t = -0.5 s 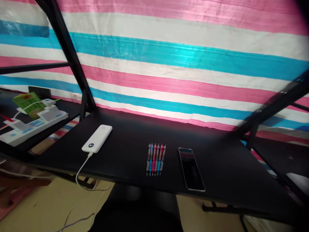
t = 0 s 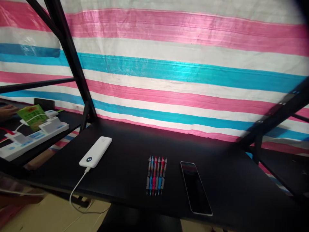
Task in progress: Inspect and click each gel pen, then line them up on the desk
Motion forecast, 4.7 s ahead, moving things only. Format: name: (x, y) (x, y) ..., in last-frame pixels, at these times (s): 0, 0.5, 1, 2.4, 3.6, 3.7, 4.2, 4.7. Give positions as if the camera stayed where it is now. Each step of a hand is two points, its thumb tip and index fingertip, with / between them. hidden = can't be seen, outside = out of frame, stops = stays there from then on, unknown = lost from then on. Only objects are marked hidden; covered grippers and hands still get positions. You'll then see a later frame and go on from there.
gray gel pen: (149, 175) (149, 175) (147, 162) (152, 147) (153, 148) (153, 148) (152, 148) (151, 151)

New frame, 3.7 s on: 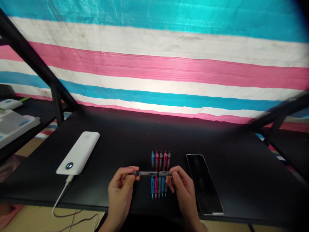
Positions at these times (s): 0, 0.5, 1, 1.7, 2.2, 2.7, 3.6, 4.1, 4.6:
left hand: (134, 174)/(132, 171) (133, 174)/(130, 170) (134, 174)/(130, 172) (128, 169)/(127, 170) (131, 171)/(130, 171) (135, 173)/(133, 171) (133, 172)/(131, 170) (134, 172)/(133, 170) (135, 173)/(134, 170)
right hand: (173, 170)/(168, 179) (169, 171)/(166, 173) (172, 174)/(171, 174) (186, 173)/(185, 173) (177, 176)/(177, 175) (171, 179)/(170, 186) (170, 181)/(170, 178) (174, 181)/(172, 193) (171, 183)/(170, 193)

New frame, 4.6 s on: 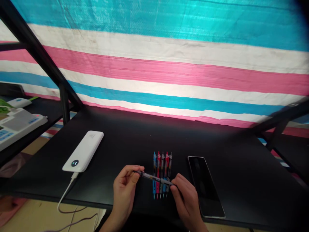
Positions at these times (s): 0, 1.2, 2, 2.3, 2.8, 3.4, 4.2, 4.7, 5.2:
gray gel pen: (154, 179) (131, 180) (133, 185) (127, 183) (116, 178) (118, 173) (118, 166) stops
blue gel pen: (154, 175) (154, 175) (154, 175) (154, 175) (154, 175) (154, 175) (149, 176) (154, 183) (152, 187)
left hand: (139, 172)/(137, 170) (129, 160)/(123, 148) (132, 164)/(129, 155) (128, 162)/(124, 152) (122, 158)/(121, 150) (122, 155)/(124, 145) (149, 172)/(151, 173) (150, 181)/(153, 183) (145, 185)/(148, 192)
right hand: (173, 184)/(172, 193) (177, 181)/(172, 181) (173, 181)/(168, 183) (172, 181)/(168, 182) (171, 181)/(168, 183) (172, 181)/(168, 183) (176, 181)/(171, 184) (163, 187)/(159, 192) (163, 189)/(157, 191)

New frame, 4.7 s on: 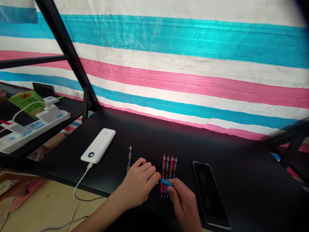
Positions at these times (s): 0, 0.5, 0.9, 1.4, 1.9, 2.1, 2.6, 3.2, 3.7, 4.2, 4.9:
blue gel pen: (160, 180) (158, 184) (159, 184) (162, 182) (165, 182) (161, 181) (163, 173) (160, 173) (161, 173) (162, 174) (159, 173)
left hand: (156, 177)/(158, 180) (151, 182)/(153, 188) (150, 186)/(153, 190) (155, 179)/(156, 184) (160, 179)/(161, 180) (155, 181)/(154, 184) (151, 169)/(154, 170) (152, 170)/(150, 168) stops
right hand: (168, 185)/(163, 190) (167, 188)/(162, 189) (169, 192)/(165, 185) (169, 184)/(171, 197) (167, 182)/(168, 195) (168, 180)/(164, 190) (178, 177)/(174, 182) (176, 176)/(174, 188) (182, 176)/(181, 188) (183, 174)/(181, 189) (180, 175)/(177, 180)

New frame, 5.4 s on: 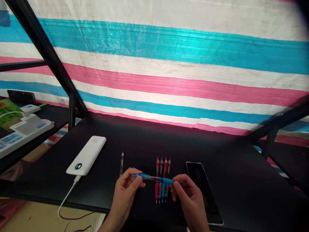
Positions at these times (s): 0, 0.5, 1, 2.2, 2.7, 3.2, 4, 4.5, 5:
blue gel pen: (153, 179) (151, 174) (143, 173) (155, 185) (156, 192) (157, 184) (155, 180) (151, 174) (136, 172)
left hand: (143, 175)/(140, 174) (134, 170)/(133, 169) (132, 170)/(131, 168) (145, 180)/(143, 178) (143, 185)/(142, 182) (144, 179)/(142, 177) (144, 173)/(144, 171) (139, 163)/(143, 162) (131, 159)/(124, 148)
right hand: (173, 179)/(172, 181) (185, 179)/(183, 178) (190, 180)/(188, 179) (178, 187)/(175, 205) (173, 197)/(170, 198) (174, 190)/(173, 182) (174, 181)/(173, 200) (170, 175)/(169, 195) (173, 177)/(169, 190)

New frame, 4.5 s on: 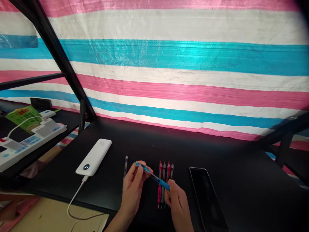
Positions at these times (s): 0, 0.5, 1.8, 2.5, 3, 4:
blue gel pen: (153, 177) (138, 174) (130, 170) (128, 174) (128, 171) (128, 171)
left hand: (142, 166)/(146, 165) (134, 161)/(128, 151) (131, 156)/(129, 149) (129, 161)/(131, 152) (154, 184)/(162, 186) (150, 189)/(156, 193)
right hand: (172, 179)/(171, 200) (175, 181)/(171, 194) (172, 186)/(171, 199) (172, 186)/(171, 200) (176, 187)/(174, 200) (170, 190)/(162, 192)

